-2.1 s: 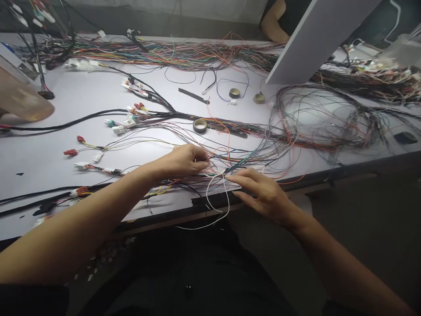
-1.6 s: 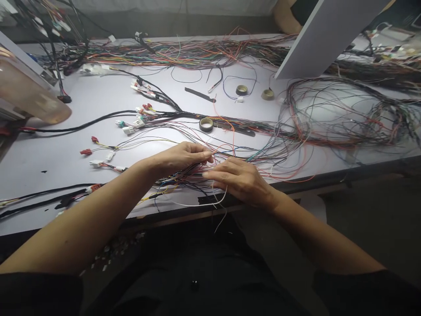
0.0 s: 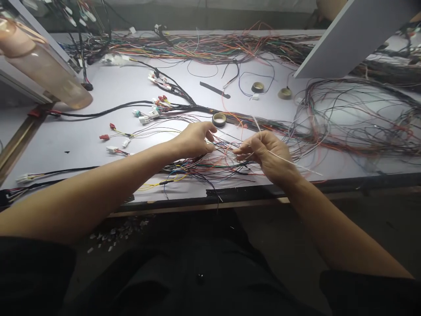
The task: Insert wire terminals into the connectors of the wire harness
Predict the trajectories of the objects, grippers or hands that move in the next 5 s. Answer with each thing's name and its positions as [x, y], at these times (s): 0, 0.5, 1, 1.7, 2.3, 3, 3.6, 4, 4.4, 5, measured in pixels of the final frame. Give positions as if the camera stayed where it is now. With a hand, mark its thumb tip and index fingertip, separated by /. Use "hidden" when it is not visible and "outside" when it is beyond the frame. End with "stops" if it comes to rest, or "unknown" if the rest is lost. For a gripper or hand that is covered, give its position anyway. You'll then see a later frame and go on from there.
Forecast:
multicolored wire harness: [217, 162] [217, 161] [217, 163] [214, 163] [211, 162] [210, 161] [208, 160] [204, 158] [205, 157] [213, 152]
thin white wire: [263, 149] [242, 152] [241, 152] [239, 152] [226, 159] [226, 158] [226, 153] [214, 145] [217, 154] [229, 149]
left hand: [213, 151]/[217, 138] [215, 148]/[217, 146] [215, 151]/[215, 143] [204, 153]/[205, 146] [206, 152]/[201, 143] [208, 151]/[205, 136] [210, 150]/[207, 140] [196, 145]/[201, 134] [205, 146]/[206, 142] [216, 148]/[209, 143]
right hand: [253, 138]/[249, 146] [233, 150]/[229, 155] [230, 149]/[224, 151] [230, 153]/[223, 154] [218, 154]/[212, 155] [216, 155]/[211, 155] [212, 147]/[204, 147] [205, 143]/[208, 153] [205, 146]/[205, 148] [209, 151]/[205, 149]

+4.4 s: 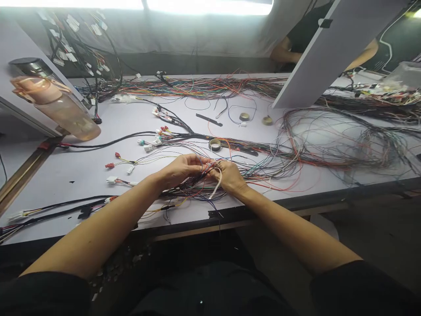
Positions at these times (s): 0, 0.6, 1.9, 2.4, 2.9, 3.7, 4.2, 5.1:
multicolored wire harness: [207, 179] [214, 174] [214, 177] [211, 176] [208, 181] [211, 181] [206, 184] [205, 189]
thin white wire: [217, 176] [227, 171] [223, 166] [232, 167] [192, 155] [174, 164] hidden hidden
left hand: [207, 170]/[207, 166] [216, 171]/[210, 167] [225, 173]/[223, 172] [218, 172]/[212, 171] [193, 150]/[194, 150] [173, 153]/[173, 162] [171, 185]/[166, 170] [161, 198]/[166, 187]

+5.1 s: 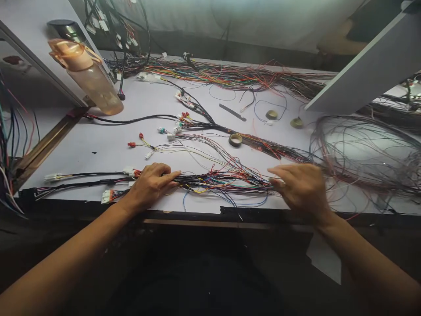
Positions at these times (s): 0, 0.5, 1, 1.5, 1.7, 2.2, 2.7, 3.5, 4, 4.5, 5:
multicolored wire harness: [220, 183] [208, 184] [207, 183] [201, 184] [199, 185] [190, 188] [182, 183] [188, 175] [186, 178] [180, 178] [175, 179]
white connector with yellow wires: [134, 174] [134, 174] [134, 174] [134, 174] [134, 174] [134, 174] [135, 173] [132, 139] [138, 142] [139, 145] [136, 144]
left hand: [176, 184]/[181, 174] [174, 184]/[183, 174] [177, 187]/[180, 167] [181, 194]/[185, 173] [183, 194]/[186, 172] [110, 186]/[111, 177] [138, 175]/[137, 171] [135, 141]/[135, 135] [140, 142]/[140, 137] stops
right hand: [266, 183]/[263, 173] [229, 184]/[232, 186] [236, 185]/[231, 172] [218, 201]/[214, 177] [217, 203]/[214, 176] [222, 195]/[214, 173] [195, 198]/[185, 177] [204, 186]/[199, 176] [202, 187]/[202, 188] [204, 187]/[201, 190] [180, 183]/[183, 176]

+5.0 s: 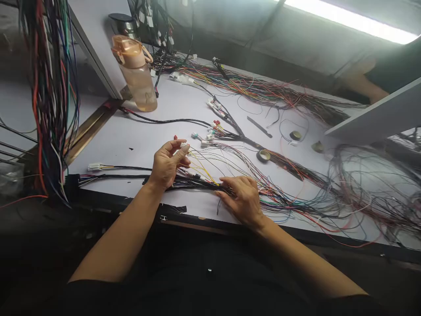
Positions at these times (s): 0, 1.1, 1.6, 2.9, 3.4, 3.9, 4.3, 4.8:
multicolored wire harness: [217, 187] [225, 187] [234, 190] [239, 188] [237, 187] [234, 185] [230, 184] [238, 187]
thin white wire: hidden [218, 163] [221, 157] [241, 163] [227, 163] [214, 158] [205, 171] [208, 171]
white connector with yellow wires: [184, 147] [186, 146] [183, 149] [182, 151] [180, 150] [180, 152] [187, 158] [196, 162]
left hand: [189, 147]/[186, 143] [188, 148]/[186, 142] [184, 150]/[183, 145] [182, 152]/[180, 150] [178, 150]/[178, 149] [180, 151]/[180, 150] [188, 159]/[186, 157] [198, 166]/[194, 163]
right hand: [218, 191]/[220, 184] [230, 180]/[224, 179] [235, 158]/[231, 159] [254, 160]/[251, 163] [234, 164]/[232, 167] [217, 157]/[216, 162] [210, 170]/[206, 175] [210, 171]/[205, 175]

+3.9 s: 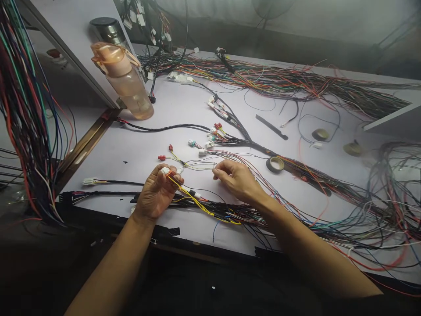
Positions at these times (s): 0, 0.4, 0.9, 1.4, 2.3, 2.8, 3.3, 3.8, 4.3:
multicolored wire harness: [230, 212] [224, 212] [234, 217] [244, 212] [225, 213] [230, 213] [231, 215] [230, 214] [253, 216]
thin white wire: [212, 171] [197, 192] [201, 192] [241, 168] [206, 189] [202, 192] [204, 192] stops
white connector with yellow wires: [166, 172] [174, 180] [184, 184] [183, 178] [181, 182] [185, 182] [186, 184] [191, 187] [189, 180]
left hand: [164, 174]/[167, 169] [172, 183]/[175, 177] [184, 191]/[183, 184] [183, 181]/[182, 177] [184, 184]/[182, 179] [189, 185]/[185, 180] [190, 189]/[187, 183] [193, 193]/[189, 185] [192, 183]/[187, 175]
right hand: [215, 171]/[214, 175] [202, 191]/[199, 196] [202, 193]/[198, 196] [249, 162]/[253, 170] [212, 188]/[211, 195] [206, 191]/[205, 192] [207, 192]/[210, 201] [205, 194]/[206, 201] [208, 196]/[206, 197]

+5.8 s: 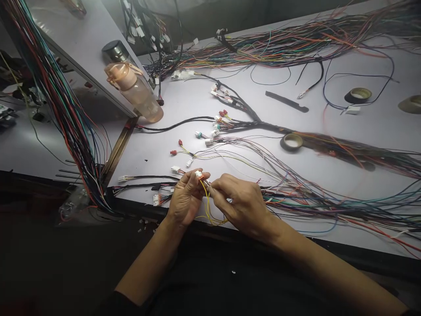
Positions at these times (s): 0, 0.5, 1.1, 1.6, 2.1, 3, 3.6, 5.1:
multicolored wire harness: [263, 200] [263, 199] [263, 197] [264, 198] [265, 198] [263, 199] [245, 190] [236, 185]
thin white wire: [209, 185] [211, 184] [212, 184] [214, 184] [213, 182] [210, 169] [213, 147] [217, 153]
white connector with yellow wires: [199, 175] [202, 178] [203, 178] [206, 181] [203, 179] [191, 163] [189, 148] [189, 148]
left hand: [198, 174]/[200, 172] [202, 178]/[202, 174] [204, 180]/[201, 176] [207, 184]/[204, 179] [205, 180]/[202, 177] [191, 163]/[191, 161] [187, 145]/[188, 145] [189, 148]/[191, 145]
right hand: [213, 190]/[214, 197] [215, 189]/[214, 195] [215, 189]/[213, 196] [215, 188]/[212, 196] [215, 186]/[213, 188] [202, 195]/[210, 172] [225, 147]/[220, 146] [226, 128]/[226, 125]

